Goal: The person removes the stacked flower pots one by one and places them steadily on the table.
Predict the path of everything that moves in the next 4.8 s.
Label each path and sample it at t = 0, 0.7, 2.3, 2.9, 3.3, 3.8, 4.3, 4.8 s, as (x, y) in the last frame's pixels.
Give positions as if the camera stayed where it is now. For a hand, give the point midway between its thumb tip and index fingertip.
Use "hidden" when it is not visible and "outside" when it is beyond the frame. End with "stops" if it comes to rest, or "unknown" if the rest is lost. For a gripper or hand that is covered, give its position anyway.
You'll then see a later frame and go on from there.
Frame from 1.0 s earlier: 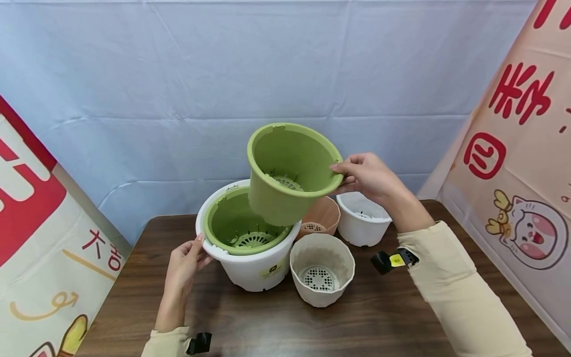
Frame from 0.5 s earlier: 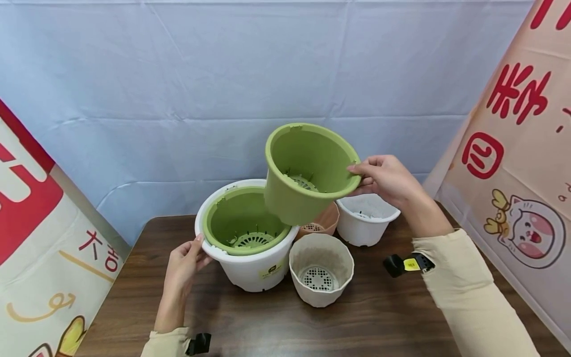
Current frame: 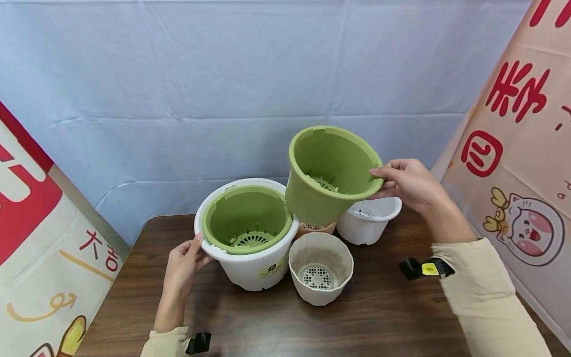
green plastic flower pot: (331, 177) (360, 187) (402, 220) (408, 232) (406, 242) (404, 254) (401, 263) (398, 267)
right hand: (376, 174) (403, 185) (452, 220) (458, 232) (457, 242) (451, 258) (447, 268) (444, 272)

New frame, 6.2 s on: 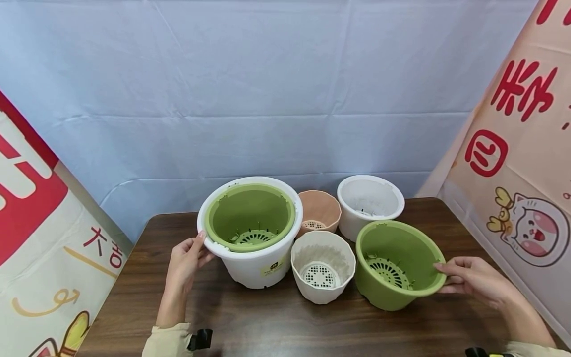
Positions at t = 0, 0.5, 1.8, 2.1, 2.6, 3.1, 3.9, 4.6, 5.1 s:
right hand: (443, 270) (454, 263) (400, 232) (382, 230) (359, 226) (335, 225) (307, 226) (303, 224) (303, 224)

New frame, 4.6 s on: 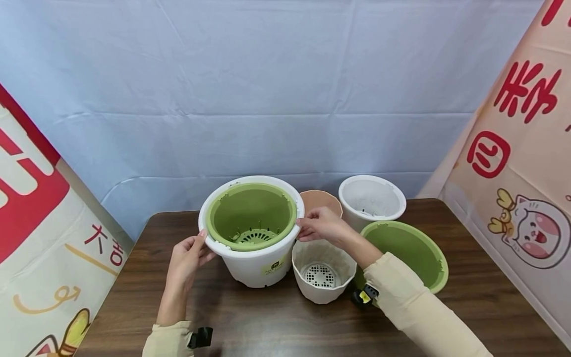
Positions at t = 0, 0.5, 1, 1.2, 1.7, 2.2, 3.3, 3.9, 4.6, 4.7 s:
left hand: (215, 234) (215, 234) (216, 234) (215, 234) (209, 230) (203, 224) (215, 213) (220, 217) stops

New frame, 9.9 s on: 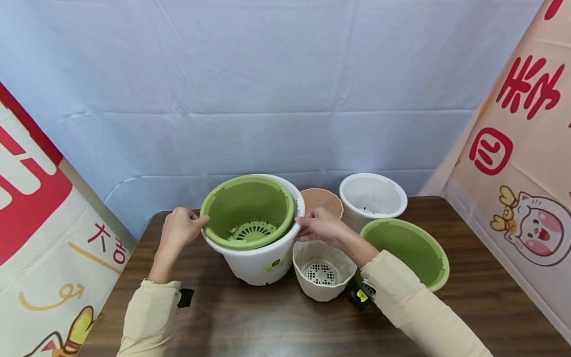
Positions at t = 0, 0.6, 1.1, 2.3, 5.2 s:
green plastic flower pot: (248, 215) (250, 211) (249, 210) (234, 192) hidden
left hand: (208, 223) (213, 215) (213, 211) (189, 193) unknown

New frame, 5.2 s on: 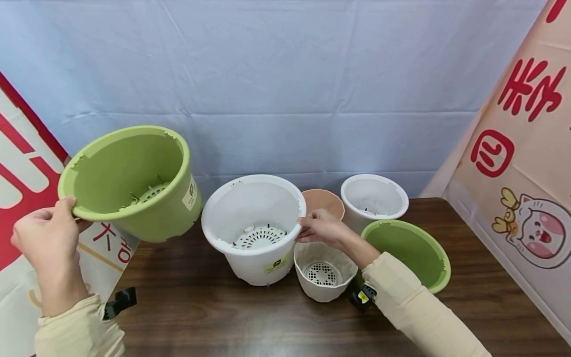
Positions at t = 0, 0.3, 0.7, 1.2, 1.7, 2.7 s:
green plastic flower pot: hidden (141, 194) (151, 209) (162, 220) (169, 226) hidden

